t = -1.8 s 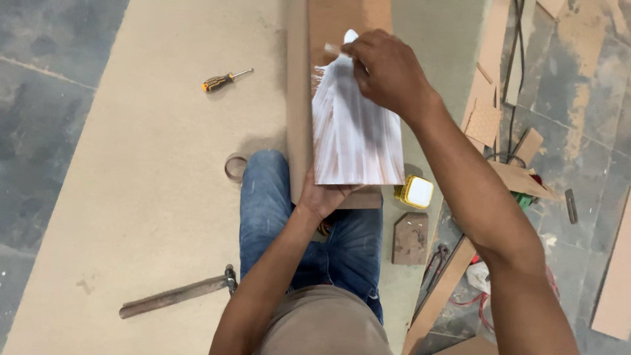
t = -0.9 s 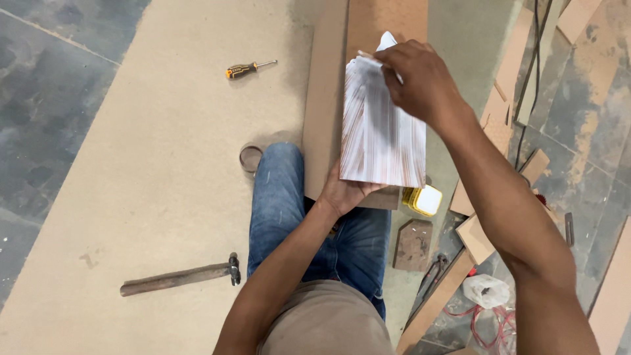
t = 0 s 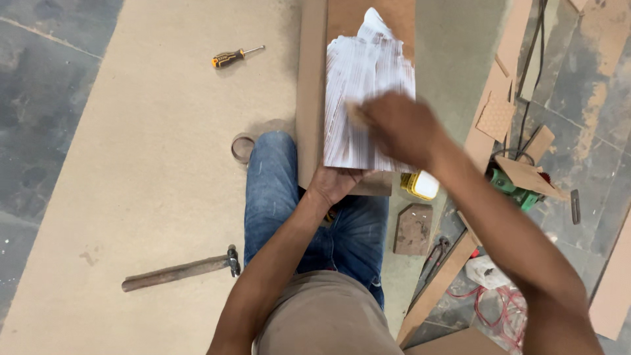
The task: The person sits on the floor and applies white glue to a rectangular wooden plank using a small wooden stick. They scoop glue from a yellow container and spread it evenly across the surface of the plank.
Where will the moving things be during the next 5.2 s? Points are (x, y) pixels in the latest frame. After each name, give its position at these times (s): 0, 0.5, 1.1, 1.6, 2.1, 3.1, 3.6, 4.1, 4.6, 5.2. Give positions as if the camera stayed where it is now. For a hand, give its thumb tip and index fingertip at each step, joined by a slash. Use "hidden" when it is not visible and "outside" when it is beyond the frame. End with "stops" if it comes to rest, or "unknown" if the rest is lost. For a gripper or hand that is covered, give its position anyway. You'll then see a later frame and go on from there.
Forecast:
rectangular wooden plank: (370, 81) (364, 82) (360, 92) (364, 94) (360, 87) (355, 97) (366, 88) (368, 71) (372, 75) (370, 83)
small flat wooden glue spreader: (359, 115) (394, 55) (396, 144) (389, 136) (404, 61) (418, 204) (362, 31) (350, 33) (361, 43) (354, 71)
left hand: (340, 141)/(359, 138) (331, 140)/(352, 139) (329, 140)/(353, 136) (324, 137)/(356, 134) (321, 135)/(353, 131) (318, 134)/(351, 130) (337, 142)/(363, 140) stops
right hand: (374, 131)/(370, 123) (402, 68)/(390, 52) (415, 157)/(402, 144) (410, 150)/(396, 137) (415, 74)/(400, 62) (442, 209)/(417, 194) (371, 54)/(361, 39) (359, 51)/(351, 43) (370, 55)/(357, 43) (363, 84)/(350, 75)

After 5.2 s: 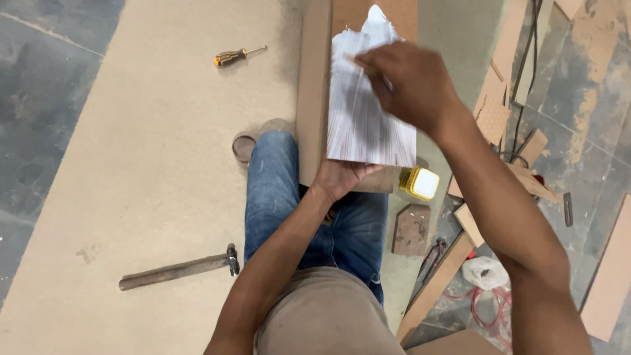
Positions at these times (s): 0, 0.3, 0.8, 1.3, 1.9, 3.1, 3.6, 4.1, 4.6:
rectangular wooden plank: (374, 79) (374, 68) (375, 69) (369, 81) (363, 82) (353, 88) (371, 83) (343, 72) (334, 10)
small flat wooden glue spreader: (362, 65) (312, 120) (335, 150) (379, 40) (391, 41) (425, 195) (498, 149) (487, 160) (560, 166)
left hand: (341, 134)/(368, 130) (335, 134)/(364, 129) (340, 138)/(362, 132) (330, 131)/(362, 129) (323, 129)/(358, 128) (309, 128)/(348, 123) (292, 116)/(298, 128) outside (270, 36)/(282, 50)
right hand: (370, 79)/(357, 69) (334, 120)/(321, 111) (361, 163)/(345, 151) (386, 49)/(377, 40) (402, 60)/(394, 51) (448, 213)/(429, 190) (502, 158)/(498, 149) (497, 167)/(488, 166) (576, 183)/(567, 176)

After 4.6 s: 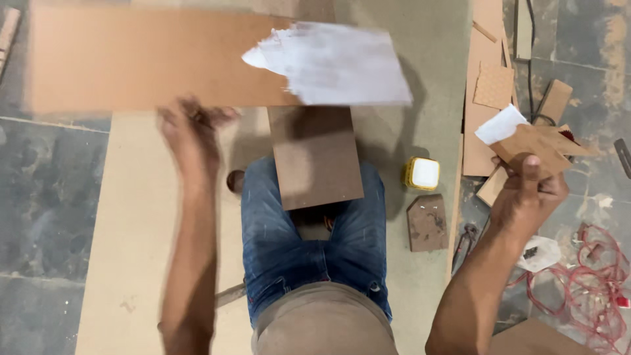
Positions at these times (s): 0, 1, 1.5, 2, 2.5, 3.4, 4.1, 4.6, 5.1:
rectangular wooden plank: (217, 61) (265, 139) (276, 125) (292, 121) (291, 124) (295, 118) (293, 118) (292, 123) (290, 124)
small flat wooden glue spreader: (518, 144) (345, 101) (269, 94) (256, 66) (259, 73) (251, 146) (233, 52) (244, 64) (236, 40)
left hand: (177, 96)/(197, 103) (220, 222)/(204, 207) (231, 184)/(248, 179) (258, 187)/(271, 198) (249, 172)/(262, 169) (251, 172)/(265, 166) (252, 175)/(265, 167) (247, 172)/(262, 167) (245, 171)/(260, 166)
right hand: (535, 161)/(531, 153) (355, 109)/(353, 95) (283, 105)/(270, 95) (270, 76)/(258, 67) (278, 84)/(261, 75) (273, 138)/(253, 129) (252, 61)/(234, 52) (266, 73)/(248, 69) (251, 54)/(238, 49)

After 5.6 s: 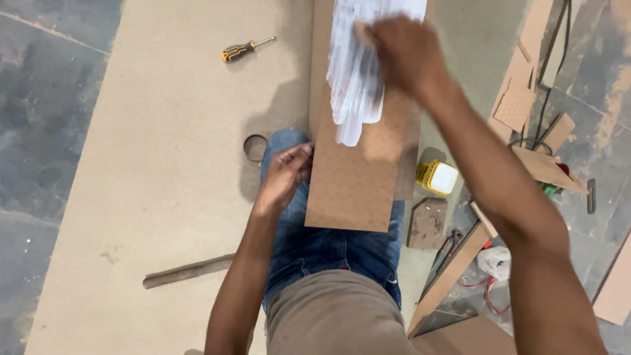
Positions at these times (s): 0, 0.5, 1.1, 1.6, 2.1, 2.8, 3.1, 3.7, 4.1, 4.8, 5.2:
rectangular wooden plank: (363, 108) (362, 117) (357, 114) (351, 115) (359, 107) (365, 129) (353, 133) (349, 131) (355, 130) (374, 122) (388, 137)
small flat wooden glue spreader: (364, 35) (381, 54) (392, 96) (368, 106) (372, 7) (505, 175) (460, 178) (455, 179) (433, 200) (490, 177) (456, 117)
left hand: (306, 147)/(321, 145) (311, 146)/(323, 146) (314, 149)/(321, 148) (315, 143)/(315, 124) (314, 146)/(310, 127) (319, 128)/(317, 112) (326, 129)/(318, 117) (327, 139)/(318, 150) (327, 138)/(323, 153) (326, 136)/(311, 154) (332, 143)/(307, 162)
right hand: (382, 53)/(369, 42) (392, 89)/(384, 62) (402, 109)/(391, 97) (388, 122)/(377, 112) (386, 19)/outside (511, 185)/(506, 179) (467, 181)/(473, 175) (460, 182)/(458, 177) (443, 205)/(441, 203) (490, 186)/(498, 189) (457, 146)/(462, 141)

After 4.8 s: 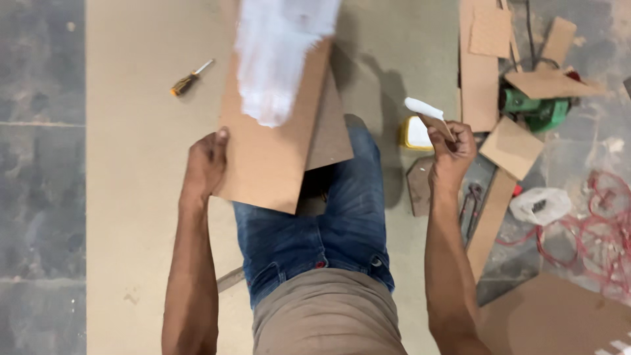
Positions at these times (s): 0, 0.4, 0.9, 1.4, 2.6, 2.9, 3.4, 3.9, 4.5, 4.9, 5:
rectangular wooden plank: (276, 101) (296, 110) (295, 113) (298, 101) (285, 108) (284, 106) (293, 109) (295, 102) (296, 105) (305, 107) (305, 107)
small flat wooden glue spreader: (430, 118) (342, 67) (324, 115) (304, 132) (284, 59) (300, 45) (336, 73) (314, 54) (332, 55) (331, 87) (333, 85)
left hand: (224, 129)/(227, 150) (233, 134)/(223, 159) (230, 126)/(220, 154) (234, 144)/(230, 162) (251, 169)/(245, 196) (249, 173)/(242, 199) (265, 176)/(265, 201) (263, 173)/(257, 195) (263, 167)/(248, 133) (271, 172)/(254, 126) (274, 176)/(254, 125)
right hand: (432, 128)/(442, 129) (361, 97)/(355, 90) (349, 148)/(332, 126) (336, 150)/(320, 144) (304, 71)/(292, 62) (319, 53)/(305, 48) (357, 83)/(337, 72) (336, 59)/(321, 55) (359, 63)/(340, 57) (353, 85)/(334, 77) (357, 88)/(340, 81)

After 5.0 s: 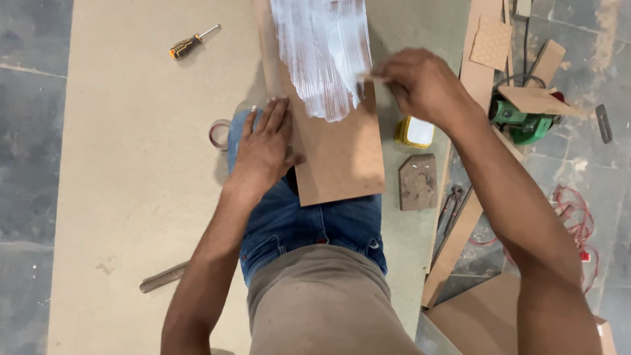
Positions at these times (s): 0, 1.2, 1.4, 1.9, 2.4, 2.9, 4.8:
small flat wooden glue spreader: (373, 78) (401, 137) (401, 107) (391, 85) (399, 10) (430, 84) (357, 7)
left hand: (299, 162)/(287, 108) (308, 158)/(291, 96) (308, 156)/(291, 94) (308, 156)/(292, 91) (313, 155)/(298, 92) (313, 155)/(296, 95) (319, 160)/(306, 98)
right hand: (395, 84)/(381, 75) (422, 138)/(401, 129) (421, 120)/(401, 108) (412, 105)/(389, 89) (403, 3)/(409, 6) (433, 88)/(433, 77) (382, 35)/(370, 26)

